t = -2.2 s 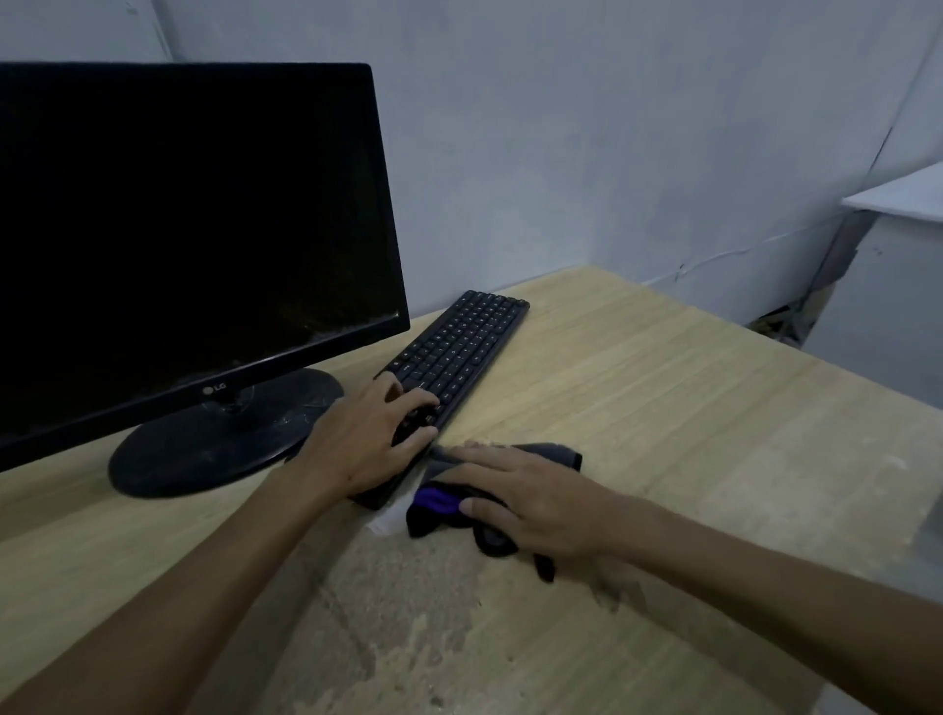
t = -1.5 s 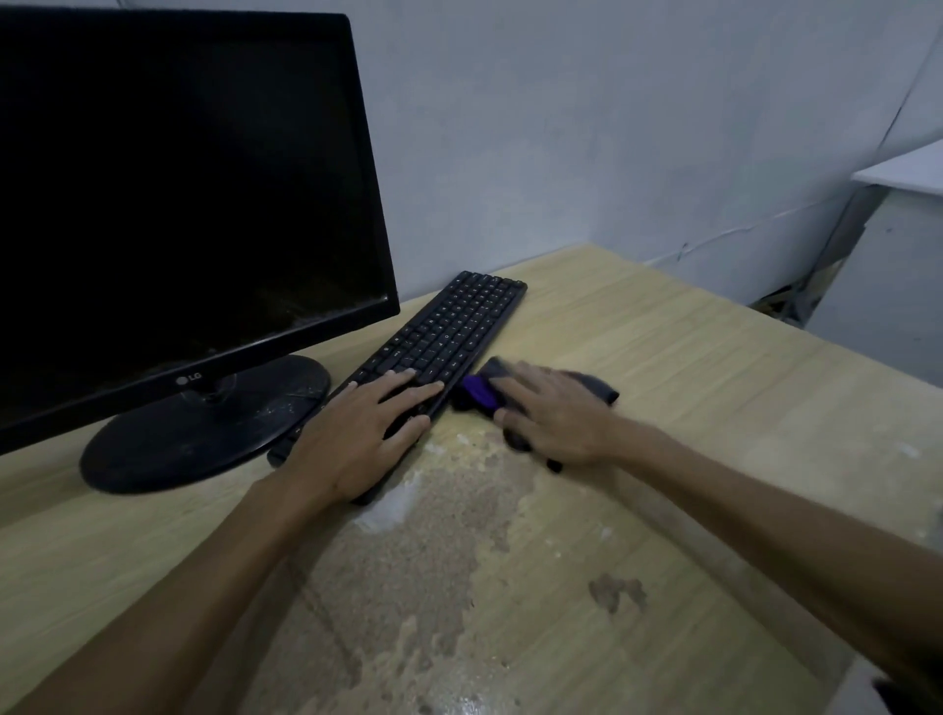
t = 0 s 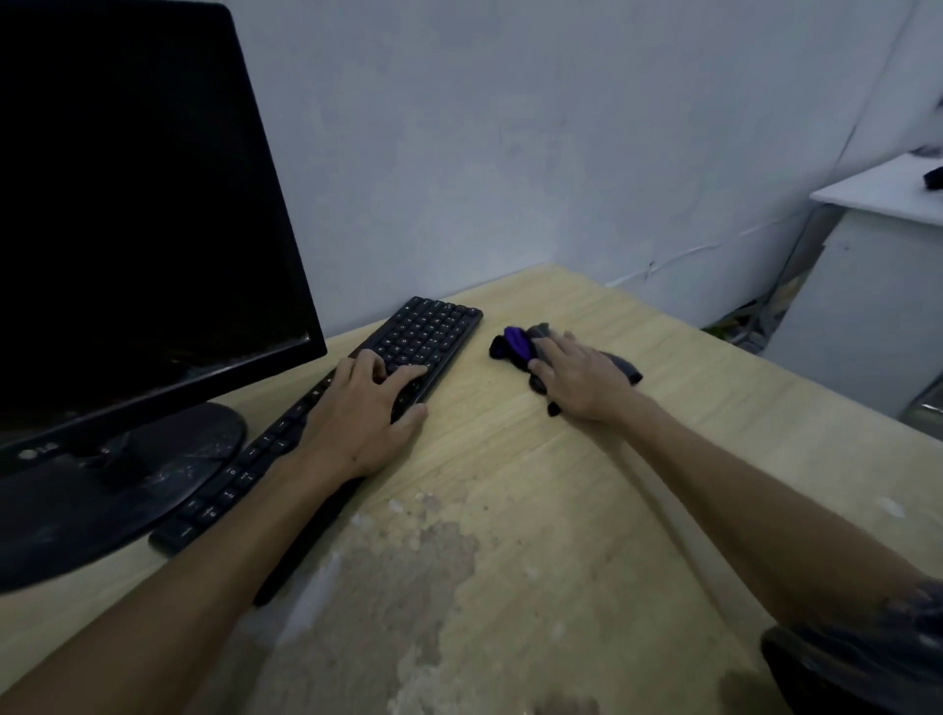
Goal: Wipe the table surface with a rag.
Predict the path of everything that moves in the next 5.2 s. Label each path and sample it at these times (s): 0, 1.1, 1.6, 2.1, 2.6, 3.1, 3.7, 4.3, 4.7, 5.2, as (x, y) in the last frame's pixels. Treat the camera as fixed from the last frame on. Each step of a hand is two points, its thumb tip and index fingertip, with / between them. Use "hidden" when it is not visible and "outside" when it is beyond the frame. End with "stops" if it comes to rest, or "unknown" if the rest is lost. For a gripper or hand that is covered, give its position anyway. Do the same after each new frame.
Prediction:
purple and gray rag: (557, 364) (580, 459) (618, 500) (469, 438) (591, 477) (573, 569) (781, 448) (745, 555) (766, 666) outside
left hand: (424, 401)/(421, 361) (468, 468)/(473, 434) (477, 489)/(488, 458) (398, 458)/(413, 417) (493, 499)/(511, 464) (552, 473)/(572, 434) (607, 496)/(616, 455) (629, 537)/(640, 494) (612, 574)/(626, 533) (646, 527)/(655, 513)
right hand: (532, 364)/(534, 360) (556, 465)/(546, 423) (594, 505)/(576, 449) (432, 448)/(434, 411) (567, 485)/(551, 441) (513, 569)/(511, 493) (742, 421)/(733, 389) (701, 526)/(671, 484) (699, 635)/(672, 552) outside/(558, 699)

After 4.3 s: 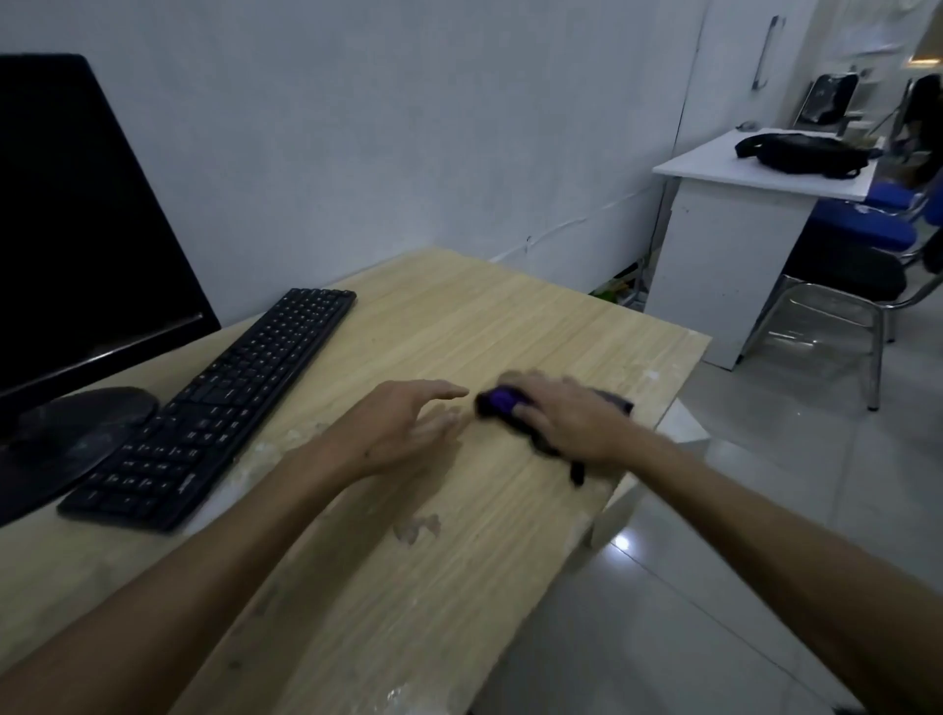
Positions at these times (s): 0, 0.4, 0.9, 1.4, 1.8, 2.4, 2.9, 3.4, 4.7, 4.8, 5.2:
purple and gray rag: (548, 417) (549, 474) (477, 558) (627, 356) (560, 487) (626, 325) (507, 374) (584, 408) (634, 379) (609, 409) (478, 571)
left hand: (455, 410)/(467, 385) (440, 432)/(455, 410) (460, 398)/(476, 395) (498, 387)/(500, 381) (504, 389)/(502, 385) (484, 367)/(484, 370) (435, 300)/(433, 326) (450, 351)/(451, 350) (448, 378)/(447, 364) (450, 390)/(451, 377) (398, 451)/(406, 438)
right hand: (515, 402)/(500, 382) (503, 462)/(493, 420) (430, 558)/(404, 512) (594, 345)/(591, 326) (527, 492)/(500, 448) (598, 309)/(601, 294) (478, 372)/(461, 344) (553, 396)/(537, 363) (606, 368)/(601, 344) (577, 399)/(568, 368) (422, 586)/(411, 511)

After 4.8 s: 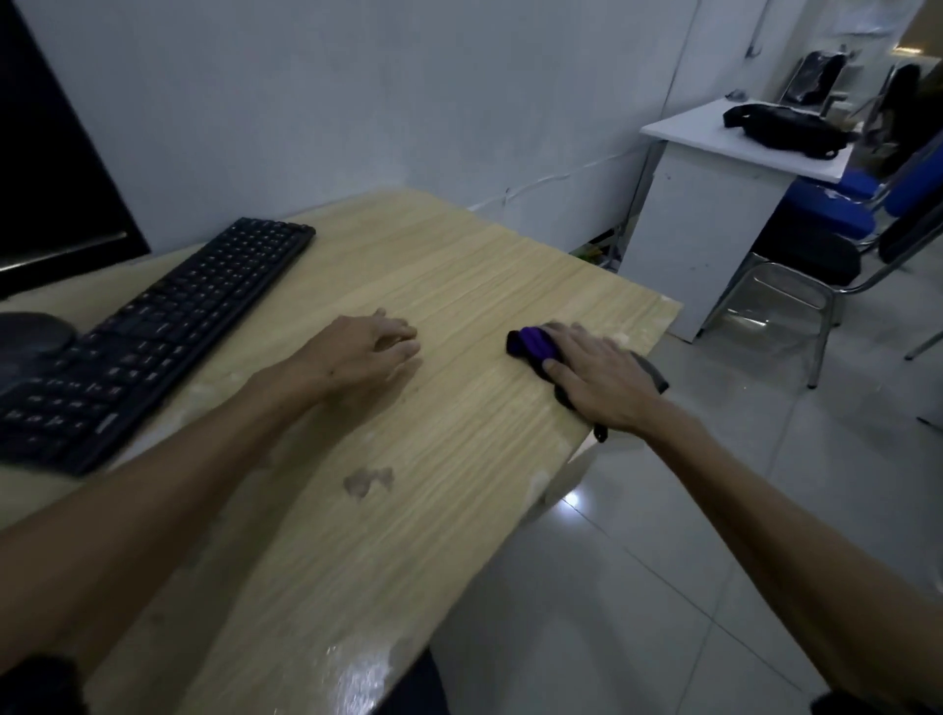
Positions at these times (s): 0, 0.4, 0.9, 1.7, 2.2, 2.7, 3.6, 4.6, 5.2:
purple and gray rag: (578, 370) (432, 528) (387, 551) hidden (51, 628) outside (267, 520) (419, 487) (495, 427)
left hand: (414, 340)/(415, 327) (351, 401)/(362, 388) (160, 532)/(200, 498) outside outside outside (234, 326)/(267, 326) (309, 312)/(343, 316) (380, 317)/(402, 322)
right hand: (546, 358)/(539, 325) (371, 542)/(363, 465) (346, 564)/(316, 498) unknown

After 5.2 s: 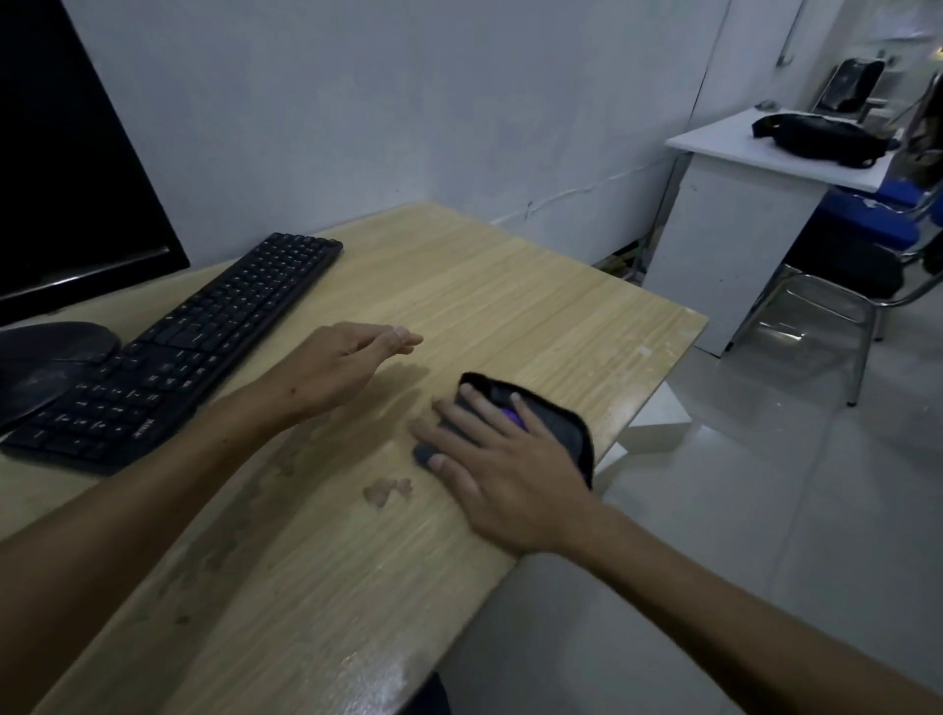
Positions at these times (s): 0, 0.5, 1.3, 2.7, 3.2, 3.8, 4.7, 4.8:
purple and gray rag: (513, 439) (644, 331) (532, 333) (608, 366) (639, 335) (641, 327) (544, 273) (547, 272)
left hand: (401, 329)/(423, 334) (453, 317)/(470, 324) (433, 313)/(447, 300) (548, 327)/(557, 317) (540, 331)/(553, 318) (469, 308)/(480, 308) (414, 280)/(424, 289) (416, 274)/(425, 287)
right hand: (439, 454)/(415, 412) (584, 320)/(579, 299) (472, 331)/(463, 302) (574, 368)/(566, 330) (597, 324)/(602, 298) (602, 304)/(626, 289) (501, 259)/(513, 246) (510, 256)/(525, 243)

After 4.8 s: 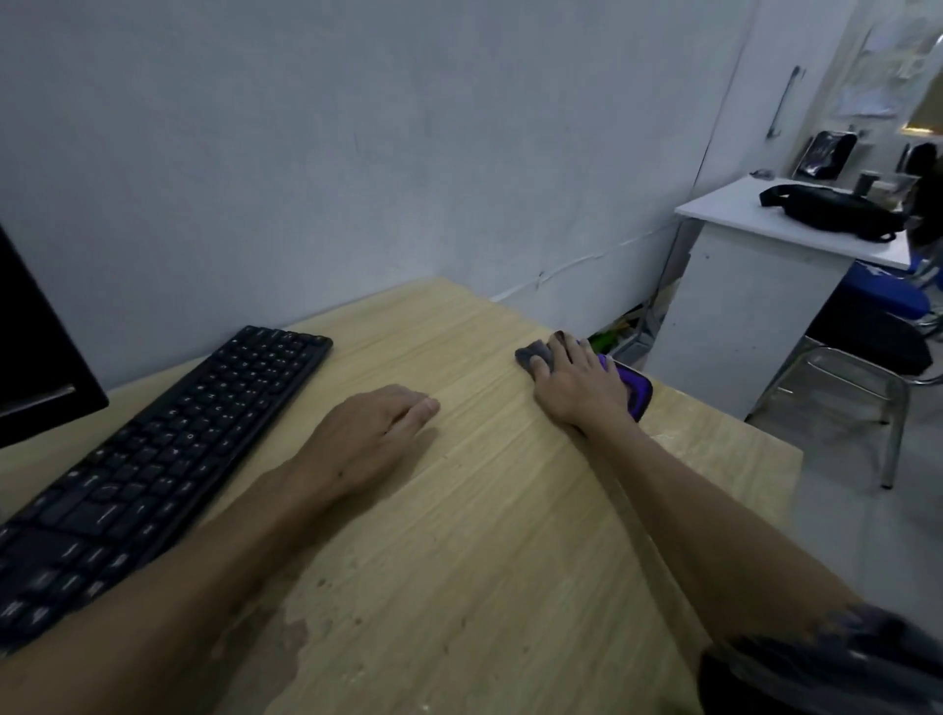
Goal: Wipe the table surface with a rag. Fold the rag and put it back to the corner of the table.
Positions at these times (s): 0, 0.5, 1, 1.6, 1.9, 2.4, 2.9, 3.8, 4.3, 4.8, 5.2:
purple and gray rag: (585, 377) (440, 508) (495, 334) (329, 481) (268, 625) outside hidden outside hidden hidden hidden
left hand: (430, 400)/(439, 407) (392, 361)/(389, 407) (298, 352)/(300, 346) (196, 447)/(233, 487) outside/(95, 696) outside unknown
right hand: (541, 358)/(555, 338) (393, 552)/(359, 490) (446, 324)/(458, 313) (228, 504)/(251, 436) (115, 695)/(153, 575) outside unknown

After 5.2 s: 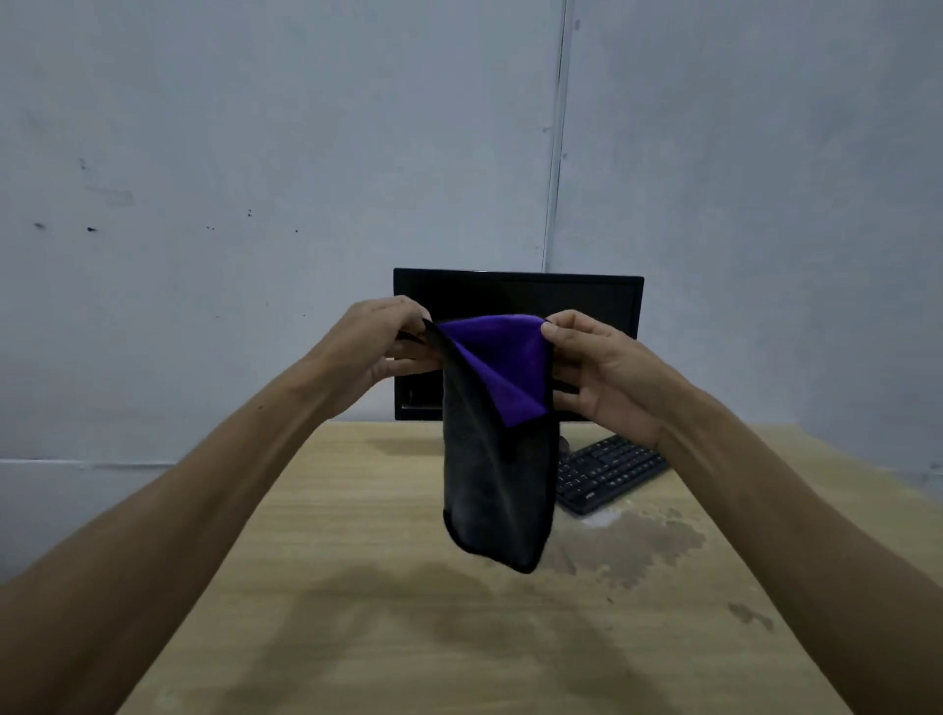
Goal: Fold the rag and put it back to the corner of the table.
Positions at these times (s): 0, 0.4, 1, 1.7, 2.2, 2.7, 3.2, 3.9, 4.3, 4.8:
purple and gray rag: (500, 431) (525, 442) (481, 420) (451, 522) (453, 534) (451, 448) (448, 471) (458, 423) (443, 448) (436, 472)
left hand: (425, 326)/(434, 326) (425, 412)/(439, 378) (362, 423)/(363, 415) (364, 475)/(361, 477) (390, 497)/(391, 484) (376, 413)/(375, 433) (430, 400)/(421, 417) (429, 416)/(423, 420) (414, 415)/(409, 421) (429, 417)/(420, 427)
right hand: (541, 331)/(545, 334) (553, 282)/(555, 287) (572, 389)/(574, 388) (552, 497)/(553, 504) (530, 509)/(536, 501) (533, 438)/(531, 438) (467, 408)/(469, 414) (459, 380)/(450, 374) (479, 417)/(471, 412) (450, 425)/(451, 419)

